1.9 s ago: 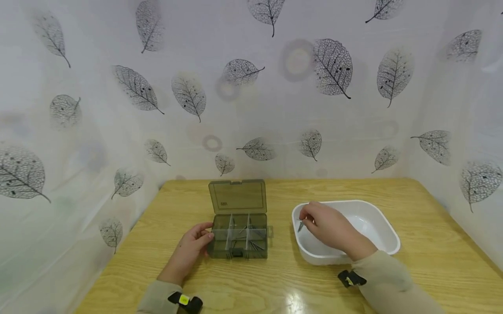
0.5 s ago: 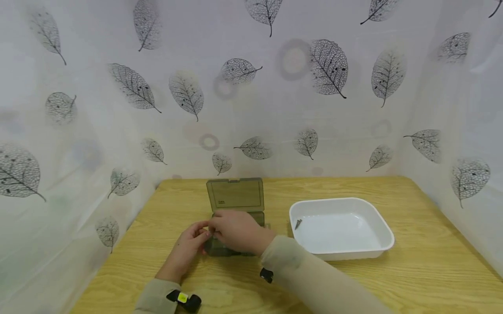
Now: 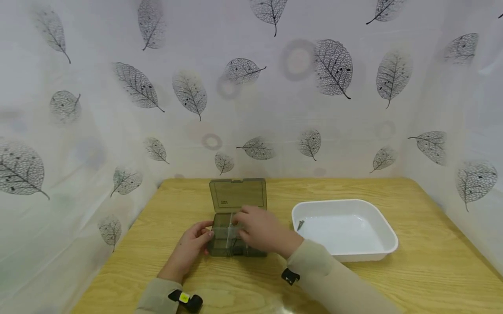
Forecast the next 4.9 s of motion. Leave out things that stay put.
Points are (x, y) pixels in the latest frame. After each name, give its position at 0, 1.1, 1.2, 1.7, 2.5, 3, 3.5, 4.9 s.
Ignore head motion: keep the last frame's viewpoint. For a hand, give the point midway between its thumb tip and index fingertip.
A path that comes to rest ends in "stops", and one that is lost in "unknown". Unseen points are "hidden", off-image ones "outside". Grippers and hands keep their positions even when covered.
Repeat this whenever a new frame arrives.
small metal screw: (301, 225) (301, 225) (301, 225) (301, 225) (307, 231) (311, 240) (307, 225) (224, 233)
right hand: (234, 229) (307, 226) (307, 228) (308, 232) (314, 239) (314, 239) (310, 226) (224, 233)

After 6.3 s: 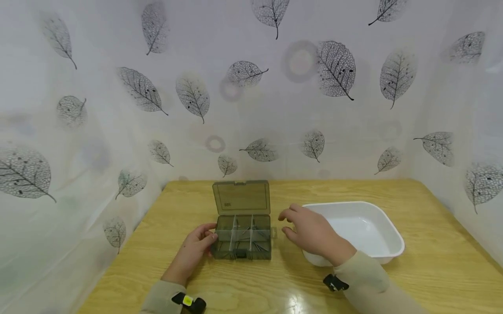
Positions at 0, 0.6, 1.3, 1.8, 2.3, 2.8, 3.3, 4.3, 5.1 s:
small metal screw: (309, 236) (309, 236) (312, 241) (312, 240) (306, 231) (285, 230) (241, 241) (224, 246) (224, 246)
left hand: (216, 230) (216, 230) (217, 230) (216, 230) (216, 230) (216, 230) (217, 229) (215, 225) (211, 194)
right hand: (281, 226) (310, 231) (319, 243) (319, 240) (315, 232) (293, 233) (247, 241) (257, 215) (266, 191)

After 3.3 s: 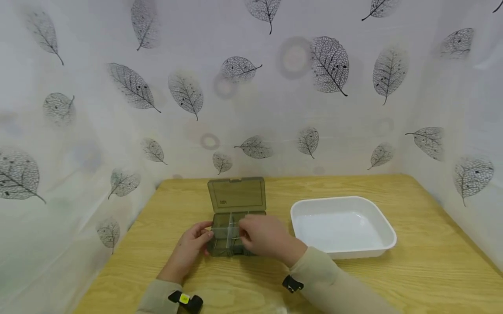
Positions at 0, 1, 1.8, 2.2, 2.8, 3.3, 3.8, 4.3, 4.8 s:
small metal screw: (237, 238) (220, 244) (220, 244) (220, 244) (220, 244) hidden hidden hidden hidden
left hand: (212, 227) (210, 223) (206, 192) (206, 195) (208, 209) (221, 227) (231, 238) stops
right hand: (242, 238) (252, 213) (261, 189) (261, 193) (258, 208) (245, 229) (239, 238) stops

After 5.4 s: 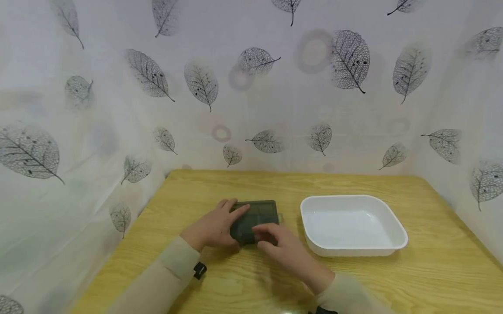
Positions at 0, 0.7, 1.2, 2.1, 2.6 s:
right hand: (253, 238) (258, 240) (254, 245) (251, 234) (250, 227)

